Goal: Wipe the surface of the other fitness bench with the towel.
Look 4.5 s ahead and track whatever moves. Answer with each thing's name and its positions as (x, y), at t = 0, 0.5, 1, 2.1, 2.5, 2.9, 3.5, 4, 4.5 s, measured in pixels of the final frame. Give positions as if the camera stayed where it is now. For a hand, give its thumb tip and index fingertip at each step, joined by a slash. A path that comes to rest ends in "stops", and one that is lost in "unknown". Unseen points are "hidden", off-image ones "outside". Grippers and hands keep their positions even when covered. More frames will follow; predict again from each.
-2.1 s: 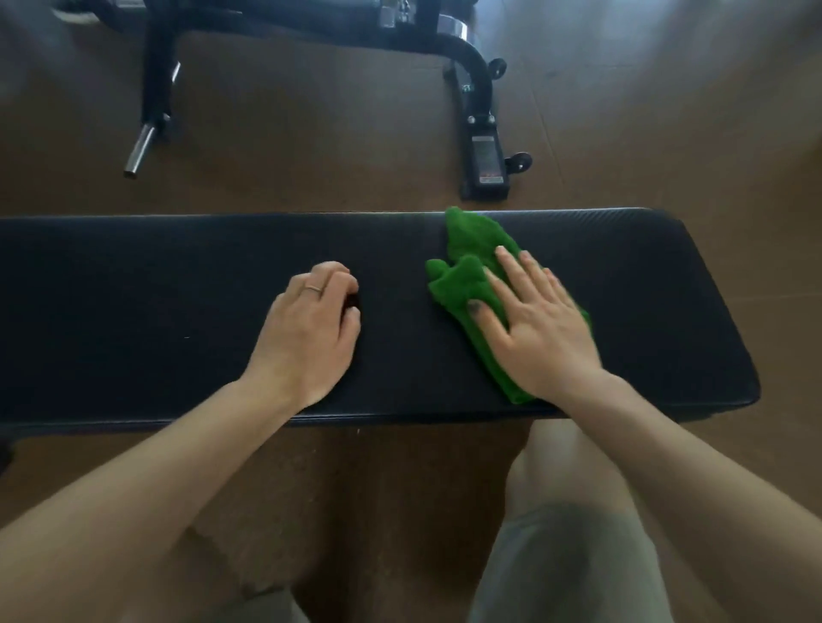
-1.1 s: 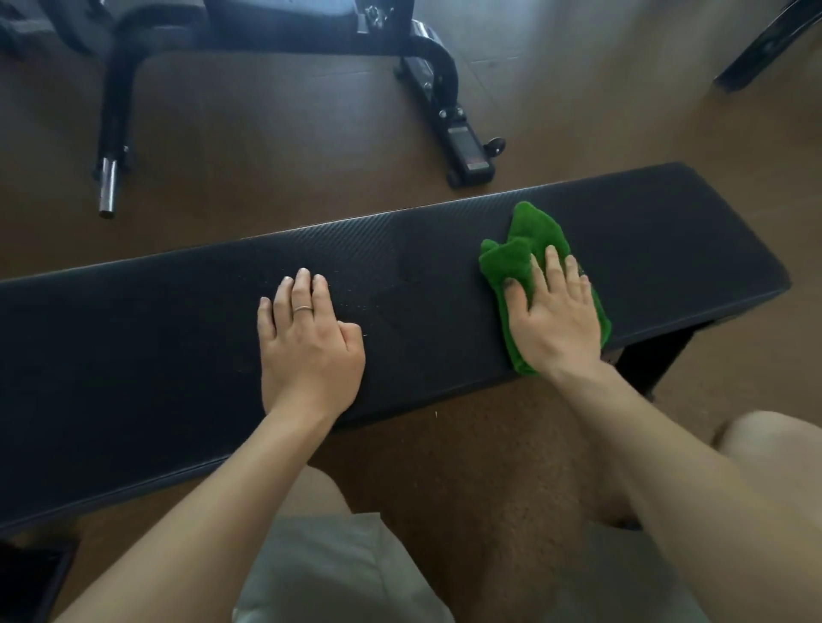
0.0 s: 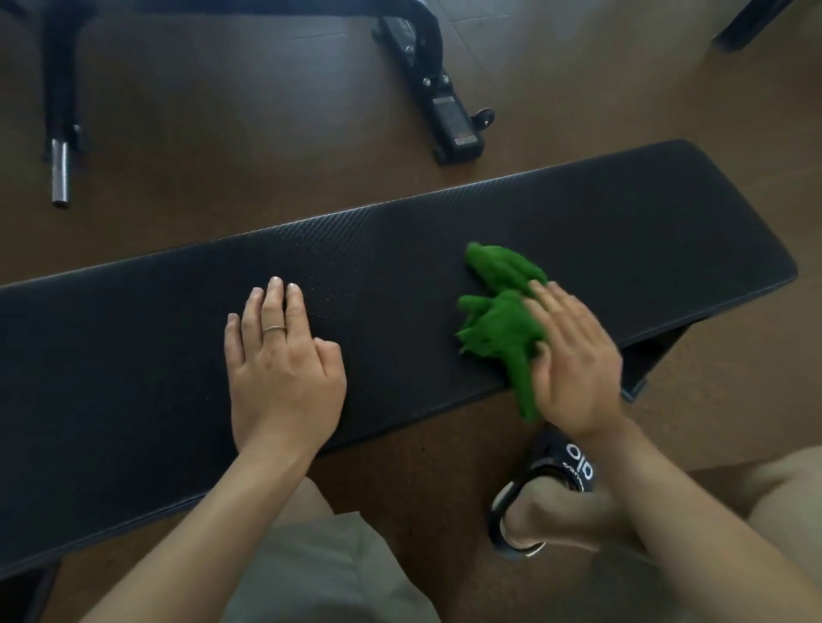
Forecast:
green towel: (509, 319) (419, 313) (389, 256) (483, 199) (325, 258) (348, 234) (251, 260) (261, 323) (181, 276)
left hand: (312, 336)/(285, 289) (313, 337)/(286, 291) (315, 337)/(287, 292) (316, 335)/(288, 291) (255, 337)/(227, 293) (158, 355)/(117, 316) (163, 354)/(132, 313) (160, 354)/(138, 315) (159, 355)/(124, 324)
right hand: (538, 338)/(526, 302) (443, 326)/(439, 292) (336, 293)/(342, 242) (474, 170)/(486, 186) (314, 297)/(314, 262) (309, 250)/(321, 212) (227, 291)/(224, 257) (251, 372)/(230, 335) (147, 299)/(134, 274)

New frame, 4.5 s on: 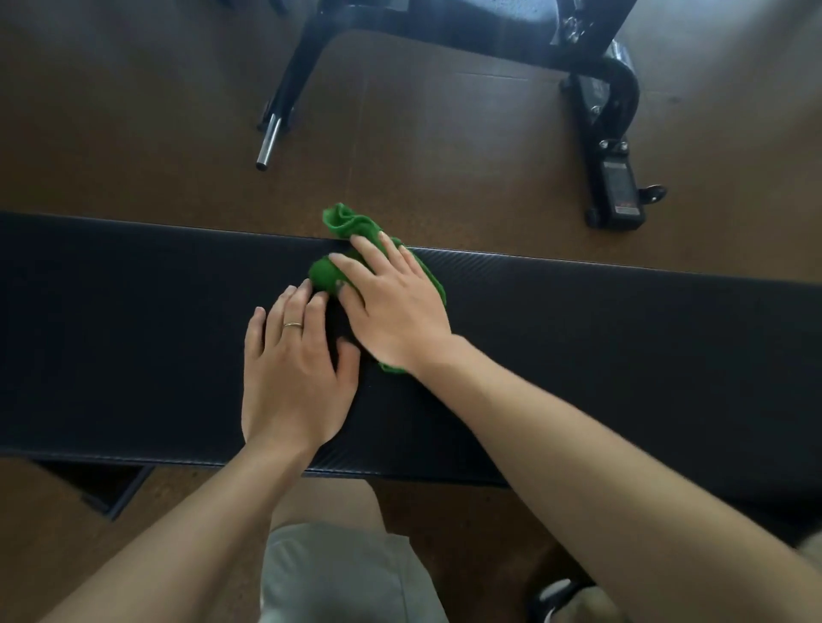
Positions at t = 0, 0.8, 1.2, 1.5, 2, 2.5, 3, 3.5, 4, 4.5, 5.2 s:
green towel: (372, 270) (406, 301) (484, 334) (448, 386) (432, 378) (438, 384) (386, 372) (306, 378) (312, 421) (225, 389) (232, 401)
left hand: (341, 333)/(319, 295) (338, 334)/(319, 294) (338, 334)/(319, 294) (333, 335)/(319, 293) (329, 335)/(318, 293) (325, 332)/(321, 290) (311, 332)/(312, 309) (169, 379)/(182, 356) (109, 376)/(135, 361) (100, 385)/(142, 370) (91, 391)/(143, 378)
right hand: (344, 281)/(337, 255) (387, 341)/(386, 305) (444, 361)/(455, 326) (440, 441)/(445, 397) (397, 416)/(405, 370) (439, 448)/(412, 398) (383, 424)/(363, 372) (269, 424)/(284, 371) (302, 478)/(306, 422) (192, 415)/(191, 365) (198, 405)/(201, 348)

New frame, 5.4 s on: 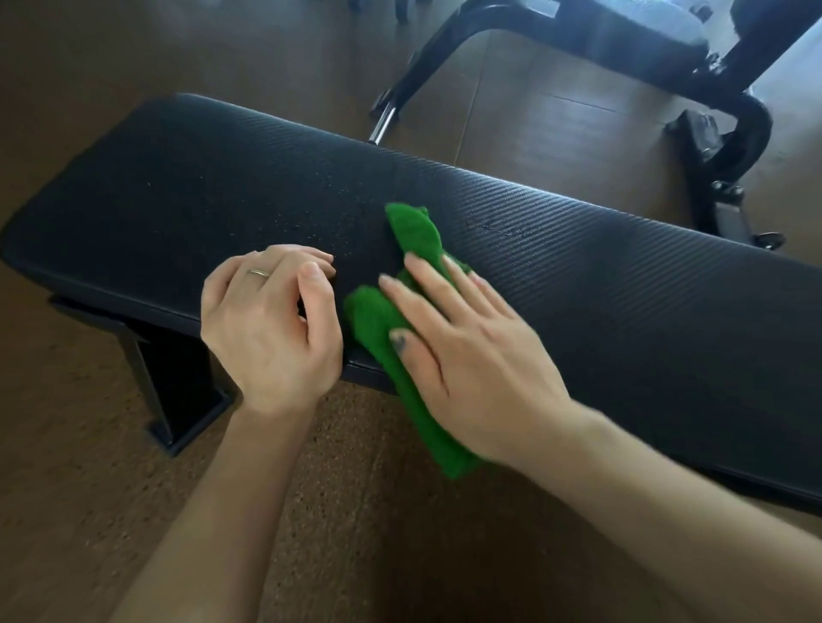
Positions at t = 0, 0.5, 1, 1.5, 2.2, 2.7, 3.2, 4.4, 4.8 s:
green towel: (417, 328) (402, 314) (453, 339) (523, 359) (472, 319) (426, 201) (457, 205) (371, 305) (318, 204)
left hand: (289, 264)/(323, 277) (275, 269)/(317, 278) (271, 271)/(319, 283) (290, 252)/(322, 271) (369, 228)/(363, 267) (363, 240)/(360, 269) (372, 247)/(371, 273) (166, 257)/(190, 246) (162, 262)/(190, 241)
right hand: (403, 330)/(392, 274) (366, 348)/(376, 280) (418, 389)/(423, 309) (505, 409)/(491, 340) (449, 317)/(438, 257) (416, 161)/(425, 146) (447, 155)/(459, 167) (336, 319)/(340, 250) (281, 183)/(294, 146)

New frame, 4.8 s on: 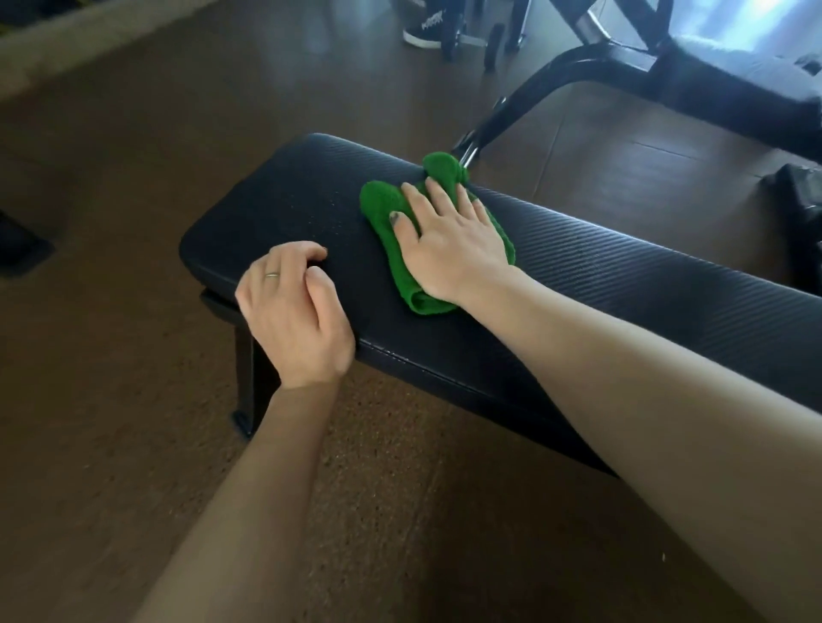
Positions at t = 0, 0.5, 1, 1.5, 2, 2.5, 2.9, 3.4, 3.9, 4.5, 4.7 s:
green towel: (424, 234) (390, 299) (427, 337) (373, 319) (328, 305) (403, 342) (268, 285) (295, 312) (215, 271) (209, 266) (198, 259)
left hand: (304, 272)/(323, 257) (267, 284)/(267, 249) (254, 267)/(234, 220) (205, 252)/(174, 217) (184, 246)/(169, 227) (164, 241)/(172, 232) (154, 236)/(188, 228) (163, 248)/(198, 225) (158, 281)/(206, 267) (160, 280)/(222, 266) (153, 285)/(215, 269)
right hand: (399, 214)/(409, 183) (356, 282)/(363, 238) (418, 392)/(414, 313) (378, 375)/(356, 299) (321, 341)/(299, 269) (419, 386)/(395, 317) (252, 296)/(249, 231) (320, 342)/(286, 288) (231, 295)/(207, 246) (184, 243)/(201, 218) (184, 237)/(200, 216)

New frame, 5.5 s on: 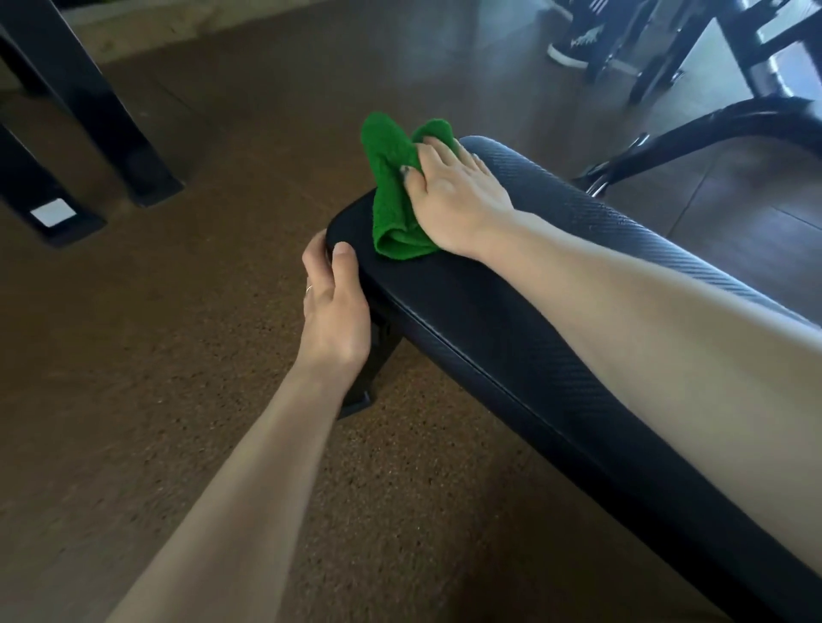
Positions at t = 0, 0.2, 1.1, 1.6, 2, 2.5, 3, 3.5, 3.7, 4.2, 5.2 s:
green towel: (402, 186) (451, 269) (519, 292) (458, 182) (491, 258) (533, 203) (618, 247) (505, 178) (580, 210) (528, 194) (480, 163)
left hand: (338, 238)/(321, 223) (339, 243)/(320, 227) (380, 173)/(359, 148) (393, 197)/(385, 186) (394, 197)/(387, 189) (398, 192)/(393, 186) (399, 188)/(390, 184) (401, 189)/(394, 184) (402, 189)/(394, 184) (400, 190)/(395, 184) (379, 198)/(386, 196)
right hand: (407, 168)/(417, 152) (456, 262)/(454, 217) (518, 294)/(517, 239) (465, 161)/(482, 138) (489, 248)/(497, 215) (553, 178)/(559, 181) (619, 209)/(652, 189) (514, 127)/(522, 164) (595, 180)/(604, 212) (526, 157)/(541, 178) (508, 153)/(493, 143)

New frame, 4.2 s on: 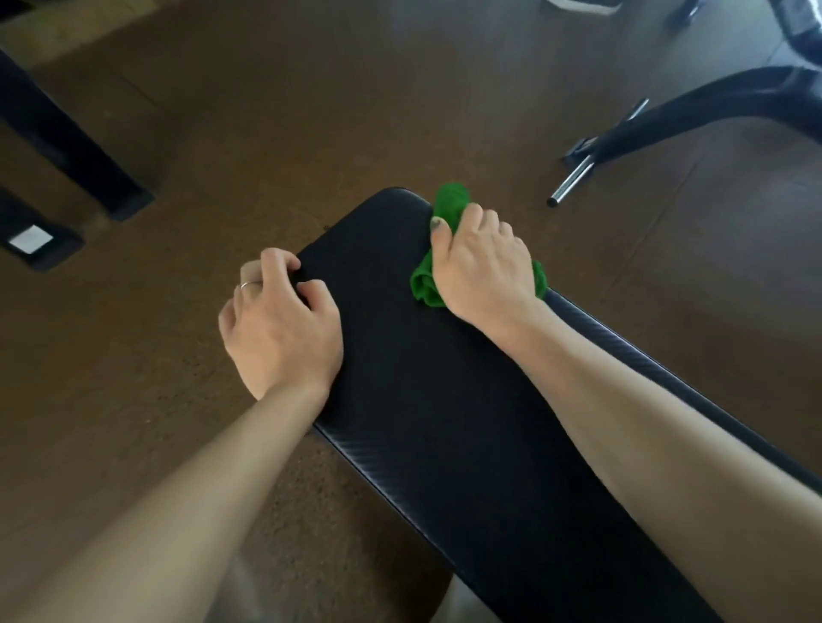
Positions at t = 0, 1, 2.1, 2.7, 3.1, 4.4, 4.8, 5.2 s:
green towel: (450, 251) (397, 223) (341, 272) (362, 389) (307, 336) (402, 436) (352, 374) (285, 397)
left hand: (299, 281)/(297, 270) (279, 290)/(289, 283) (214, 332)/(225, 325) (199, 337)/(257, 328) (205, 345)/(259, 332) (227, 340)/(272, 324) (230, 333)/(280, 334) (229, 327)/(308, 347)
right hand: (441, 219)/(466, 228) (420, 218)/(414, 196) (280, 294)/(275, 250) (376, 479)/(319, 441) (266, 393)/(230, 335) (400, 507)/(358, 475) (321, 422)/(282, 373) (291, 356)/(282, 343)

